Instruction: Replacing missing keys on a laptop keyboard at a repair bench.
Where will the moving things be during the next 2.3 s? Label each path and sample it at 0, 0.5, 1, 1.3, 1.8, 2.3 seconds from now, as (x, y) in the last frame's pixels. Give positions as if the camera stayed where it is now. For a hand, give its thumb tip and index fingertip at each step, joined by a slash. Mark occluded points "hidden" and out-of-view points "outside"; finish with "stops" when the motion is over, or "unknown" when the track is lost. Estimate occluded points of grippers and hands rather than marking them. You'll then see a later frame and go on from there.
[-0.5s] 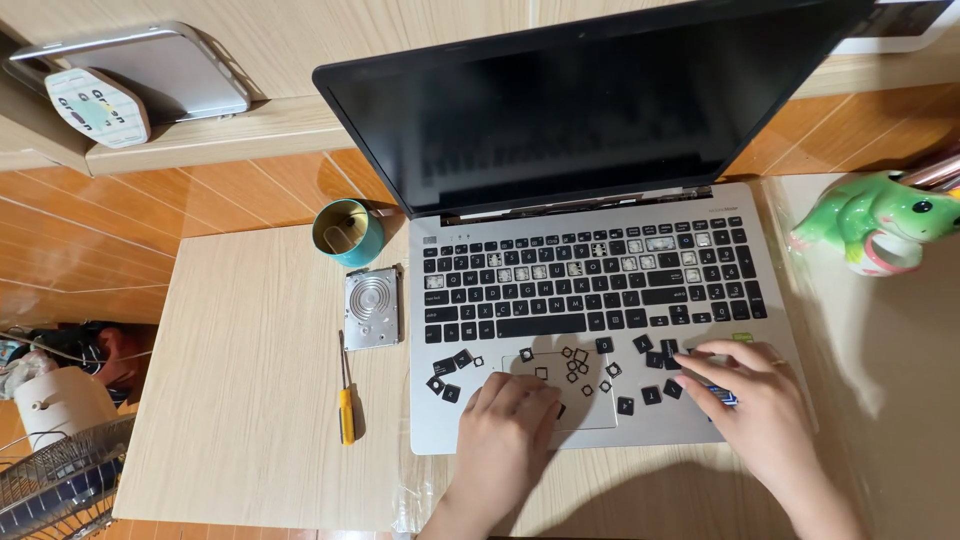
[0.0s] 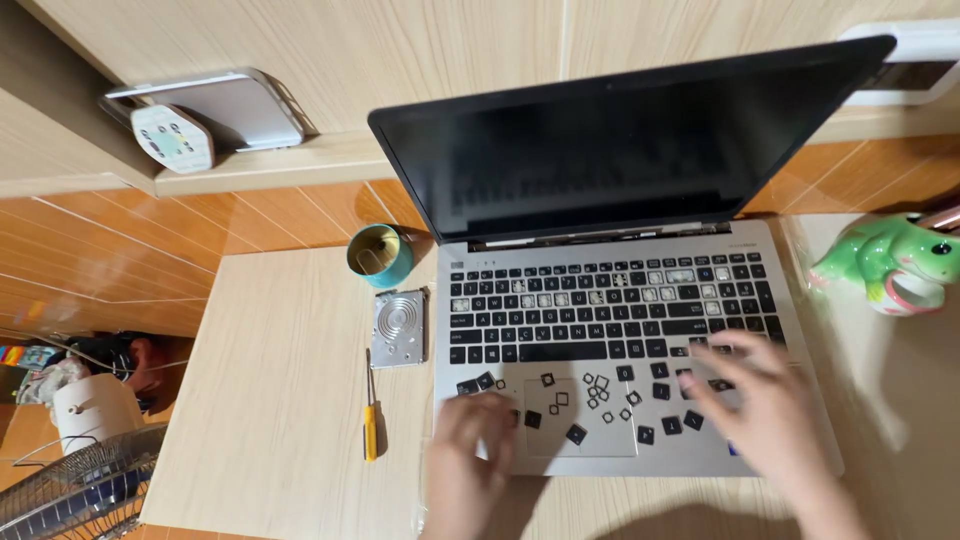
silver laptop keyboard panel with palm rest: (618, 341) (616, 336) (627, 383) (624, 398) stops
left hand: (506, 430)/(510, 405) (452, 427)/(431, 396) (465, 484)/(432, 456) (470, 472)/(458, 422) (530, 401)/(499, 370) (631, 396)/(582, 362)
right hand: (689, 380)/(696, 352) (798, 390)/(815, 386) (838, 448)/(842, 432) (837, 458)/(840, 439) (842, 459)/(843, 443) (839, 467)/(842, 452)

